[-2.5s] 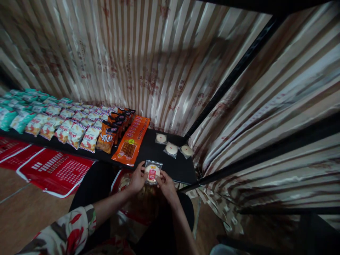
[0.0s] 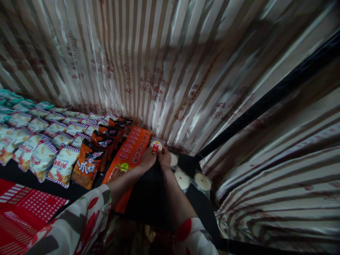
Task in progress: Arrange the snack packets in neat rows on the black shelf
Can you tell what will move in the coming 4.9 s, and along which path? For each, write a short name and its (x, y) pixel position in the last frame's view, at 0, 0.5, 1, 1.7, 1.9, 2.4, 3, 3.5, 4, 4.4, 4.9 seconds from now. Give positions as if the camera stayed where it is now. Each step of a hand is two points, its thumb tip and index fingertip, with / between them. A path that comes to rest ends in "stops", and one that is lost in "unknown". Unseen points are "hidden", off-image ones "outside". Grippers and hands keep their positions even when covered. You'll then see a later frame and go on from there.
round white cake in clear wrapper with red label: (173, 159) (173, 159) (173, 159) (164, 162) (162, 166) (154, 195) (140, 246) outside outside outside (161, 240)
left hand: (154, 153)/(156, 151) (154, 152)/(157, 149) (154, 152)/(157, 149) (159, 165)/(163, 159) (159, 176)/(160, 165) (151, 216)/(152, 193) (134, 250)/(143, 237) outside (138, 232)/(142, 226) (157, 232)/(152, 224) (154, 219)/(157, 213)
right hand: (160, 150)/(161, 146) (159, 148)/(160, 144) (160, 149)/(161, 146) (167, 159)/(169, 155) (162, 164)/(163, 161) (155, 192)/(155, 183) (146, 232)/(144, 218) outside outside/(151, 252) (168, 244)/(163, 228) (173, 228)/(168, 218)

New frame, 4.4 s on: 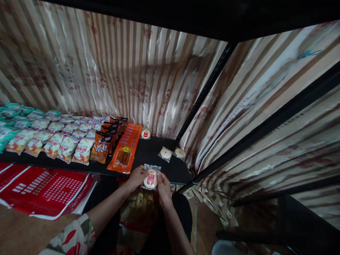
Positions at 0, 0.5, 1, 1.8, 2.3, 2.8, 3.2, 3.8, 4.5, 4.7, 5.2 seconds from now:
round white cake in clear wrapper with red label: (151, 178) (154, 173) (153, 171) (145, 163) (147, 155) (146, 147) (147, 142) (147, 138) stops
left hand: (152, 172)/(149, 172) (150, 171)/(152, 168) (149, 169)/(150, 166) (139, 164)/(142, 161) (143, 158)/(144, 154) (145, 152)/(145, 148) (146, 149)/(146, 143) (147, 143)/(147, 139) (148, 143)/(146, 139) (147, 143)/(145, 139) (149, 146)/(148, 142)
right hand: (158, 173)/(155, 172) (160, 168)/(158, 168) (159, 170)/(158, 170) (149, 163)/(149, 163) (152, 157)/(151, 156) (150, 149)/(150, 148) (151, 144)/(150, 144) (150, 140)/(150, 139) (150, 138)/(151, 138) (151, 138)/(151, 138) (153, 142)/(153, 141)

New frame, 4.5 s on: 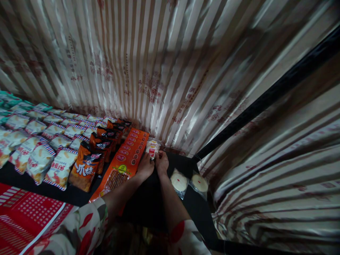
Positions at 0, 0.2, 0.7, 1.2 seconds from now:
left hand: (153, 162)/(150, 154) (152, 162)/(150, 155) (153, 169)/(153, 162) (152, 185)/(153, 177)
right hand: (157, 154)/(158, 152) (157, 153)/(158, 152) (160, 161)/(160, 158) (158, 176)/(156, 171)

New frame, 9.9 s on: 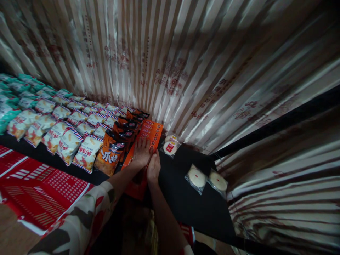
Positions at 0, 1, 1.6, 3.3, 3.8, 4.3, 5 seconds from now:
left hand: (151, 148)/(149, 139) (151, 148)/(148, 140) (151, 150)/(149, 140) (152, 148)/(148, 140) (152, 148)/(147, 140) (151, 148)/(147, 141) (150, 168)/(149, 156)
right hand: (156, 155)/(156, 149) (159, 143)/(160, 140) (160, 136)/(160, 134) unknown

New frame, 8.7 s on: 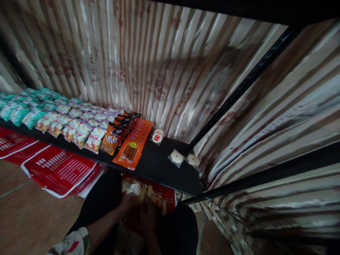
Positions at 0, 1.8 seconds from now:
left hand: (140, 203)/(137, 201) (134, 199)/(135, 194)
right hand: (145, 206)/(145, 198) (133, 212)/(132, 208)

